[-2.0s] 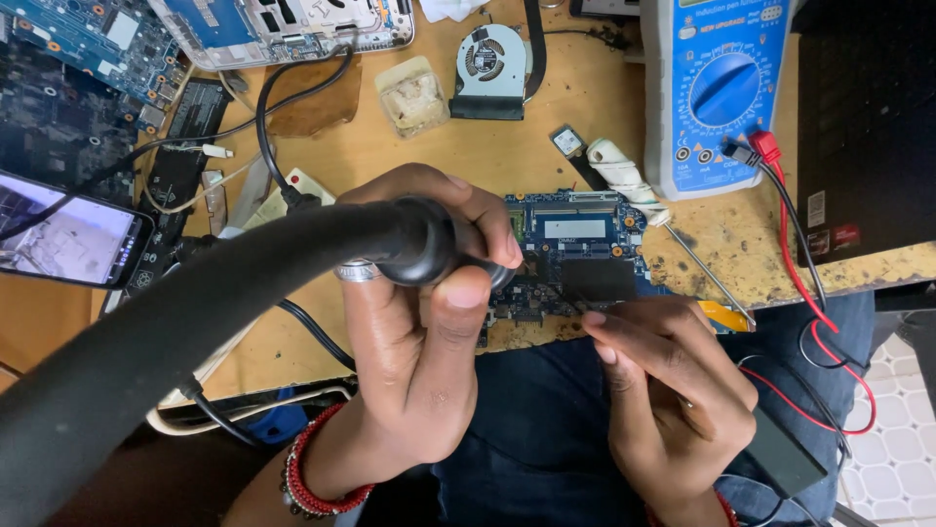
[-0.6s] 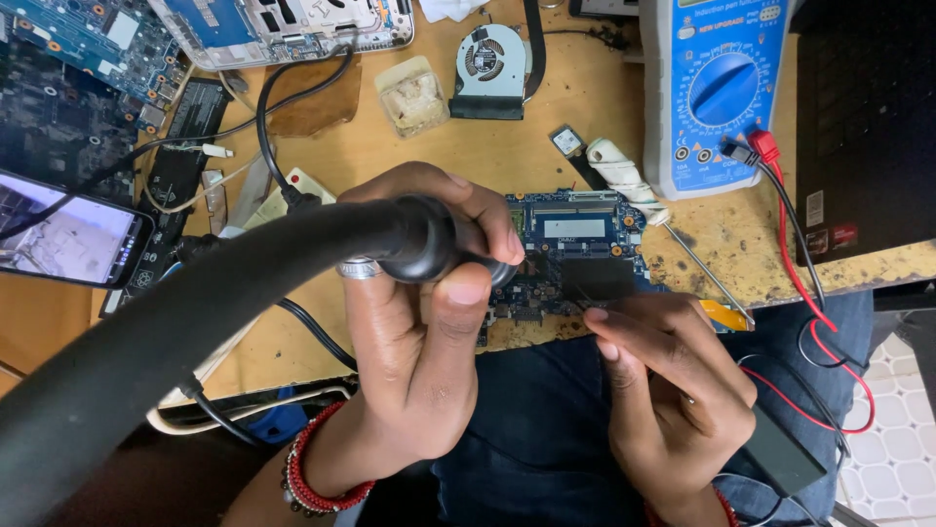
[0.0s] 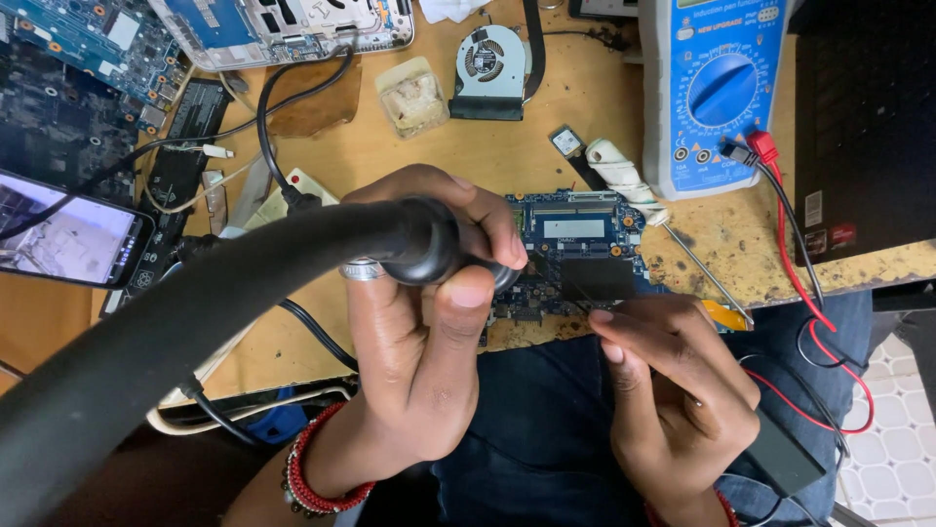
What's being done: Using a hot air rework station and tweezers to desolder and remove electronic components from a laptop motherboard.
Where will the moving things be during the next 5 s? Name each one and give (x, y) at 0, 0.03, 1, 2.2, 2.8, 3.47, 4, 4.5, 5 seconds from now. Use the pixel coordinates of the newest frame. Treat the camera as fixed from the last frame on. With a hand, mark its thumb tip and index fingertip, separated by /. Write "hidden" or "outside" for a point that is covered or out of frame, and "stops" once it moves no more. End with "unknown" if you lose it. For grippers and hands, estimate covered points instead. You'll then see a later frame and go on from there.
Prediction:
thin black tweezers: (588, 309) (588, 309) (595, 311) (587, 304) (593, 303) (597, 298) (604, 298) (607, 300) (612, 303)
left hand: (472, 275)/(465, 203) (473, 276)/(465, 203) (476, 279)/(467, 205) (477, 278)/(468, 204) (482, 277)/(469, 206) (485, 278)/(472, 208) stops
right hand: (612, 331)/(602, 324) (612, 331)/(602, 324) (624, 334)/(611, 324) (612, 326)/(597, 315) (619, 326)/(603, 314) (621, 320)/(607, 306) (628, 321)/(613, 308) (631, 325)/(619, 313) (638, 325)/(625, 314)

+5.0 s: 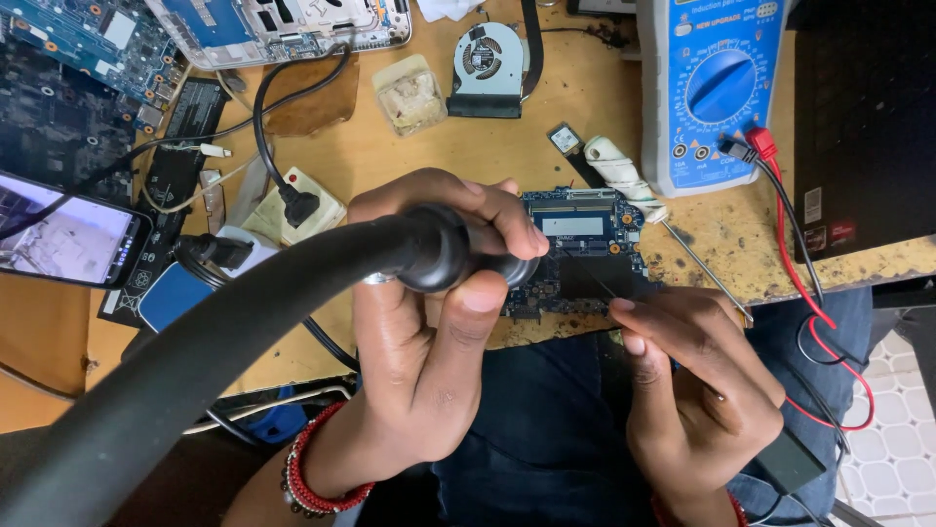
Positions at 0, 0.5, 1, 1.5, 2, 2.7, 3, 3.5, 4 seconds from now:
thin black tweezers: (610, 302) (612, 307) (613, 309) (617, 304) (611, 299) (588, 298) (575, 298) (570, 300) (570, 307)
right hand: (636, 324)/(623, 313) (639, 328)/(625, 317) (641, 330)/(627, 318) (646, 326)/(630, 314) (640, 319)/(621, 308) (613, 319)/(600, 306) (599, 322)/(584, 306) (594, 324)/(579, 308) (598, 328)/(580, 317)

